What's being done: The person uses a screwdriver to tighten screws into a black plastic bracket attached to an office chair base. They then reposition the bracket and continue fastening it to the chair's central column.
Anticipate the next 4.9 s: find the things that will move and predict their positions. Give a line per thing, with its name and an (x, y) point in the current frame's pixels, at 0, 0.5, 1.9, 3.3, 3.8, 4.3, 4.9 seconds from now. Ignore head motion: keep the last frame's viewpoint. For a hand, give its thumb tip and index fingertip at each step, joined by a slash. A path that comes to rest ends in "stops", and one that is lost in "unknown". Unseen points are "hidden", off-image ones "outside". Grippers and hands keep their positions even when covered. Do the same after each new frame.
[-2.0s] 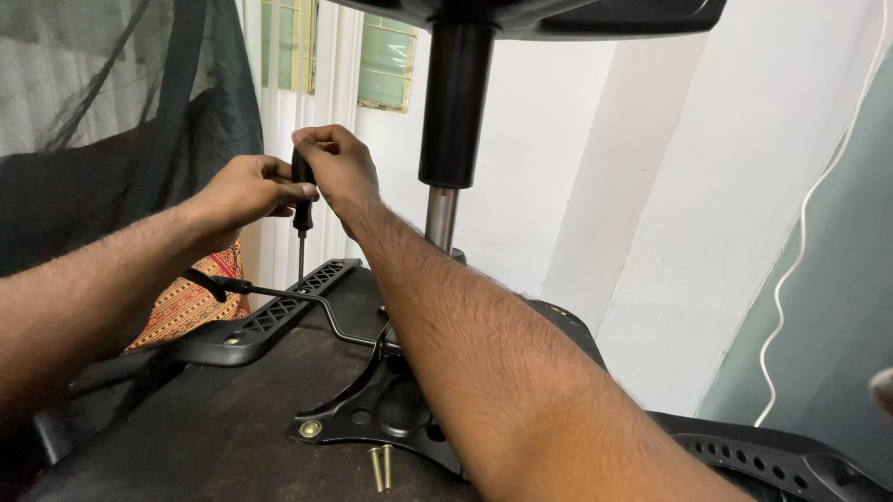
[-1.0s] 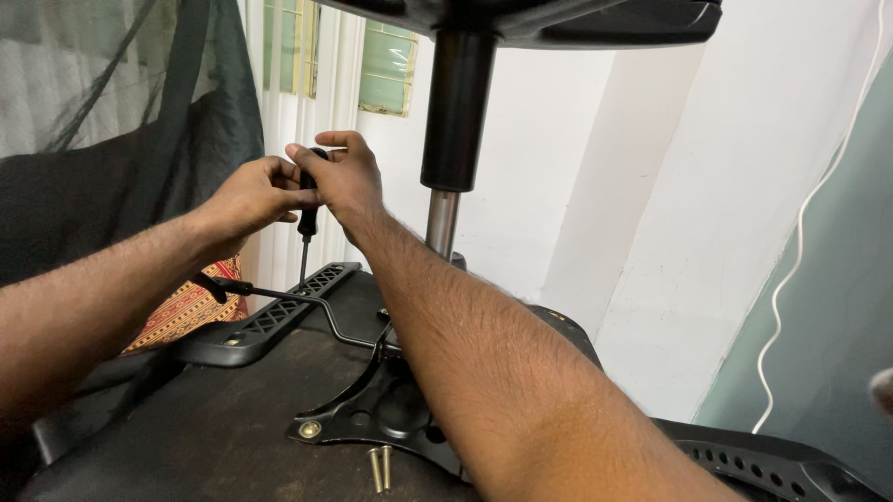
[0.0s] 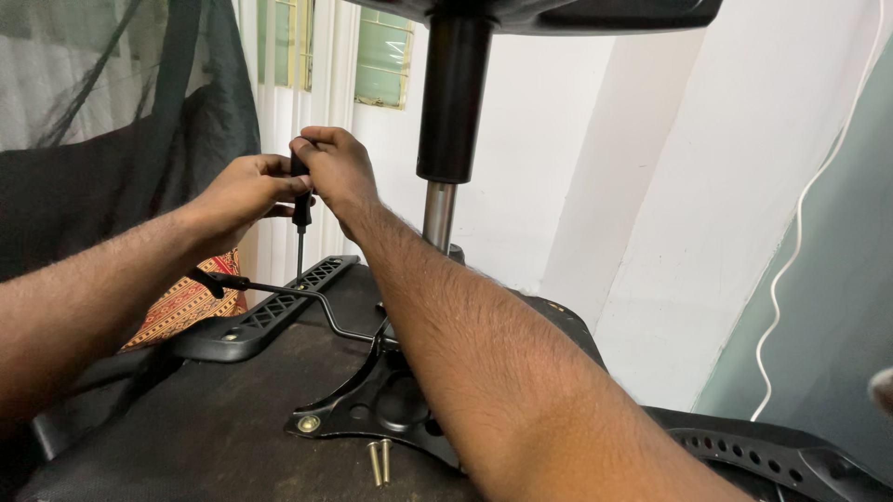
right hand: (298, 141)/(311, 135) (289, 144)/(308, 143) (282, 147)/(313, 150) (271, 145)/(313, 146) (290, 140)/(305, 140) (285, 140)/(301, 145) (271, 143)/(312, 144)

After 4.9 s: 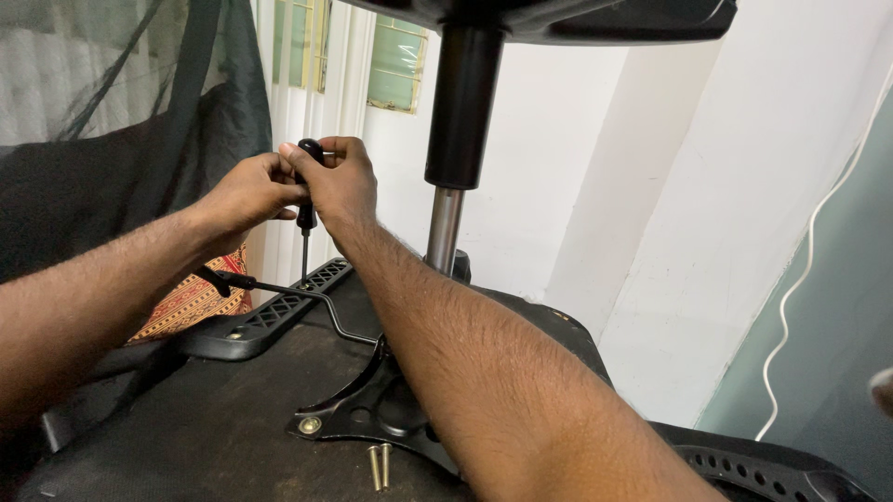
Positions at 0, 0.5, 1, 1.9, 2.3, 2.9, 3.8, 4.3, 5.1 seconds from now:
left hand: (310, 189)/(310, 182) (303, 174)/(304, 160) (296, 171)/(300, 155) (293, 165)/(303, 164) (306, 181)/(305, 174) (307, 185)/(305, 183) (309, 191)/(302, 181) (301, 178)/(308, 177) (298, 182)/(309, 182)
right hand: (287, 147)/(326, 148) (294, 142)/(337, 129) (300, 151)/(307, 134) (301, 148)/(297, 133) (290, 149)/(315, 135) (299, 145)/(317, 131) (287, 152)/(322, 133) (302, 146)/(296, 128) (303, 148)/(301, 128)

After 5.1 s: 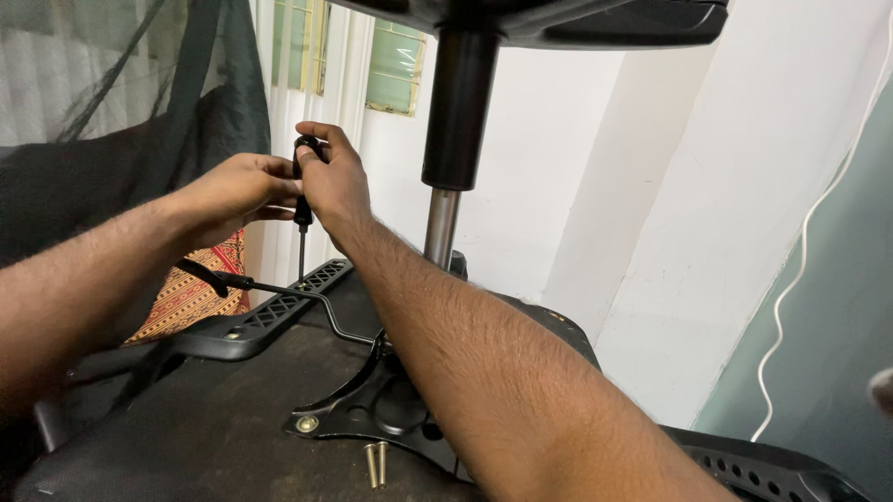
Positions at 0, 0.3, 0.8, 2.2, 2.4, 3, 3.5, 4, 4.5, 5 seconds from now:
right hand: (304, 148)/(302, 127) (288, 151)/(326, 131) (311, 152)/(311, 127) (303, 147)/(314, 134) (310, 144)/(310, 127) (299, 147)/(321, 132) (292, 149)/(328, 134) (310, 147)/(305, 129) (286, 147)/(308, 135) (294, 143)/(304, 128)

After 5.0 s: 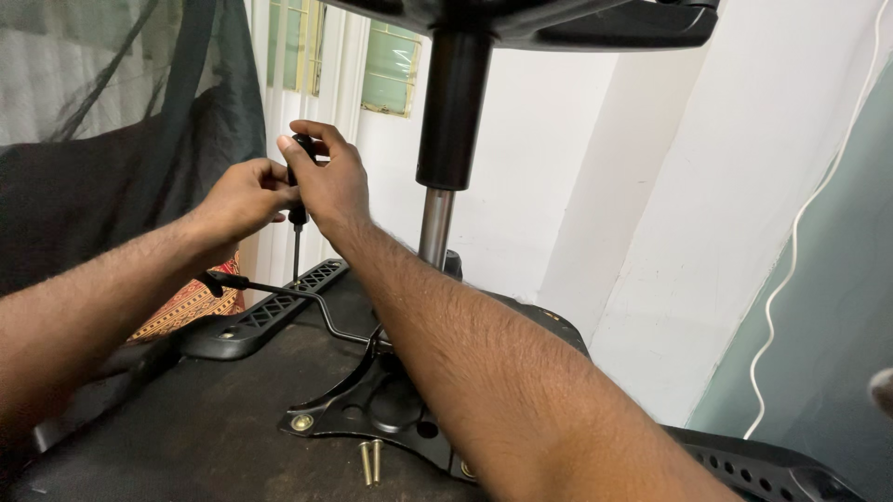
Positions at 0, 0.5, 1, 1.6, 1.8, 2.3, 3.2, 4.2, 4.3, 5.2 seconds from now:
left hand: (298, 191)/(297, 191) (302, 188)/(301, 186) (304, 199)/(300, 199) (298, 192)/(303, 183) (299, 194)/(298, 191) (300, 188)/(304, 180) (299, 187)/(300, 175) (296, 195)/(296, 194) (298, 196)/(296, 196) (293, 285)/(284, 280)
right hand: (287, 143)/(298, 128) (297, 144)/(300, 128) (284, 147)/(318, 133) (308, 146)/(313, 127) (285, 152)/(316, 127) (309, 152)/(313, 128) (309, 151)/(300, 129) (285, 155)/(301, 130) (282, 156)/(300, 131) (294, 163)/(307, 134)

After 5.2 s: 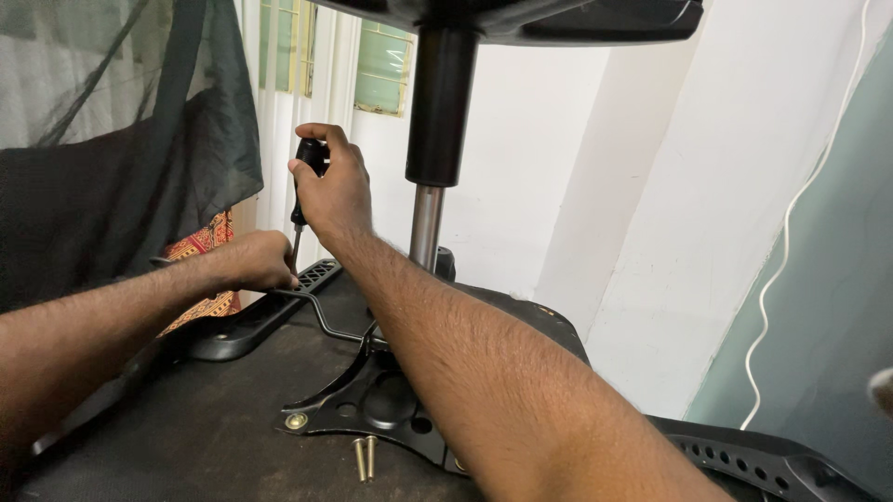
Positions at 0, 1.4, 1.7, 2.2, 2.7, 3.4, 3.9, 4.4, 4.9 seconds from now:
left hand: (293, 286)/(284, 281) (303, 207)/(280, 207) (303, 190)/(304, 183) (303, 196)/(294, 185) (304, 190)/(304, 177) (304, 181)/(306, 176) (302, 188)/(292, 184) (298, 188)/(298, 182) (300, 186)/(299, 182)
right hand: (293, 164)/(305, 134) (273, 154)/(288, 134) (293, 152)/(302, 132) (282, 150)/(298, 126) (300, 148)/(297, 130) (298, 141)/(306, 130) (279, 148)/(287, 127) (289, 146)/(295, 125) (298, 147)/(292, 127)

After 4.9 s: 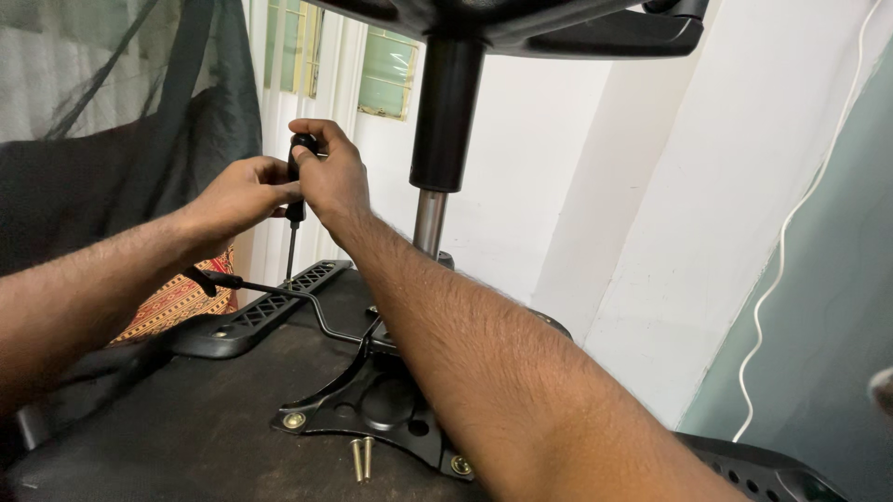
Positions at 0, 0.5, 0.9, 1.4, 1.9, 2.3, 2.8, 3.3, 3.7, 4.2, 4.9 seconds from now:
left hand: (300, 188)/(300, 184) (306, 202)/(297, 198) (304, 194)/(304, 188) (302, 195)/(296, 188) (302, 199)/(291, 194) (307, 196)/(303, 188) (299, 204)/(289, 199) (297, 206)/(288, 198) (303, 201)/(299, 194) (301, 209)/(288, 203) (301, 212)/(289, 200)
right hand: (300, 150)/(295, 129) (293, 156)/(315, 135) (301, 154)/(301, 129) (290, 152)/(290, 128) (288, 152)/(297, 129) (307, 154)/(301, 129) (283, 158)/(296, 130) (280, 155)/(289, 129) (295, 150)/(290, 128) (282, 153)/(295, 130) (282, 154)/(301, 134)

